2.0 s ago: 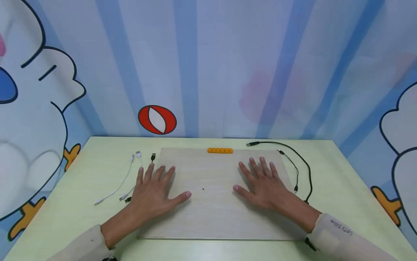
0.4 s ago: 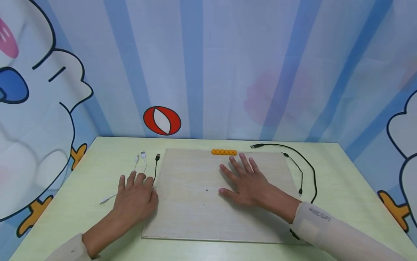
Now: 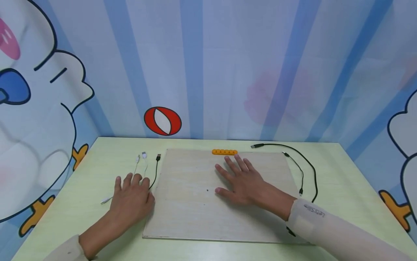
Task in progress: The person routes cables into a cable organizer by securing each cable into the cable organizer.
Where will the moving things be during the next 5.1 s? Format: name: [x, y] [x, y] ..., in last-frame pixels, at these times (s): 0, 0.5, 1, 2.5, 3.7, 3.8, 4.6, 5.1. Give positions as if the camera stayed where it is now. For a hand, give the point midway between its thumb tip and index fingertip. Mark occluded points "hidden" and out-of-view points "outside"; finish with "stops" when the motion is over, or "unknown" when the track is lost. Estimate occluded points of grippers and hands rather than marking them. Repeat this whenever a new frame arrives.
right hand: [216, 174] [213, 176] [205, 175] [177, 175] [163, 165] [163, 164] [164, 163] [164, 159]

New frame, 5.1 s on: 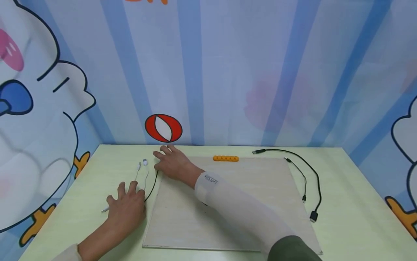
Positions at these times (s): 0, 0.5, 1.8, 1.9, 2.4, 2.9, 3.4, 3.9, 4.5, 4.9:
short black USB cable: [154, 186] [155, 187] [157, 185] [157, 185] [162, 186] [166, 186] [172, 185] [178, 184] [183, 182] [188, 180]
left hand: [147, 197] [147, 196] [152, 201] [153, 202] [156, 201] [160, 201] [166, 200] [171, 198] [177, 197] [181, 195]
right hand: [165, 165] [164, 162] [167, 164] [168, 164] [172, 163] [177, 163] [182, 164] [188, 163] [192, 162] [196, 159]

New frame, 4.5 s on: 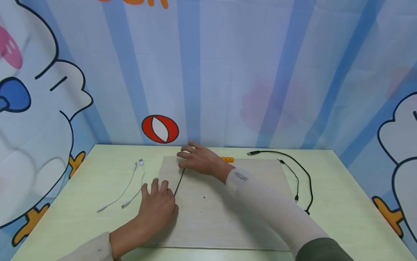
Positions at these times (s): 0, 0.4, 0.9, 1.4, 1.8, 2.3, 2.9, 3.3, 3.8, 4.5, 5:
short black USB cable: [179, 182] [184, 180] [188, 178] [194, 174] [198, 171] [204, 170] [209, 169] [210, 169] stops
left hand: [172, 197] [177, 195] [181, 193] [186, 190] [191, 188] [199, 188] [205, 187] [207, 186] stops
right hand: [188, 162] [192, 160] [195, 158] [201, 156] [203, 154] [208, 155] [211, 154] stops

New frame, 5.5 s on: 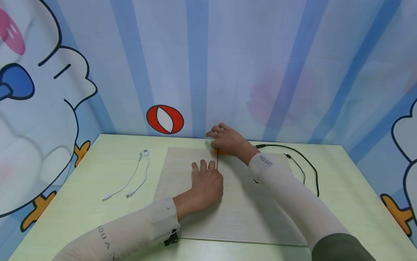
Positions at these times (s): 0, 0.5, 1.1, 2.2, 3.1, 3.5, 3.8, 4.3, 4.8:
left hand: [216, 180] [216, 180] [215, 178] [197, 179] [177, 181] [173, 180] [169, 180] [160, 180] [153, 181]
right hand: [217, 146] [217, 146] [216, 146] [201, 148] [189, 152] [185, 152] [180, 154] [175, 156] [173, 158]

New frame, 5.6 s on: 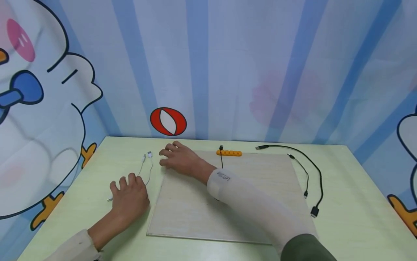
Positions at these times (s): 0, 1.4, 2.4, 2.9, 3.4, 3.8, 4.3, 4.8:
short white USB cable: [150, 176] [152, 181] [152, 184] [151, 185] [151, 185] [153, 186] [159, 184] [164, 183]
left hand: [145, 186] [146, 189] [143, 194] [143, 196] [142, 196] [147, 193] [152, 192] [158, 191]
right hand: [168, 162] [161, 164] [163, 162] [164, 161] [164, 160] [168, 158] [174, 158] [181, 158]

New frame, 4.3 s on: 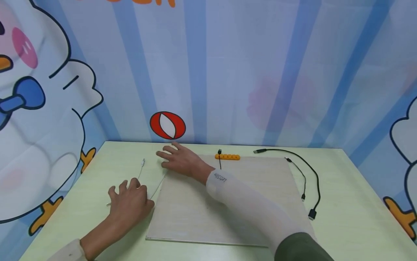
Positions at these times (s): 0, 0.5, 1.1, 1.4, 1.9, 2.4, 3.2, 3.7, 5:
short white USB cable: [158, 186] [163, 184] [169, 185] [173, 185] [180, 184] [186, 182] [193, 180] [197, 179] [210, 173]
left hand: [151, 196] [156, 195] [163, 195] [167, 195] [174, 193] [179, 192] [185, 190] [191, 189] [207, 186]
right hand: [173, 162] [180, 161] [183, 162] [186, 161] [191, 161] [195, 160] [201, 157] [205, 156] [214, 153]

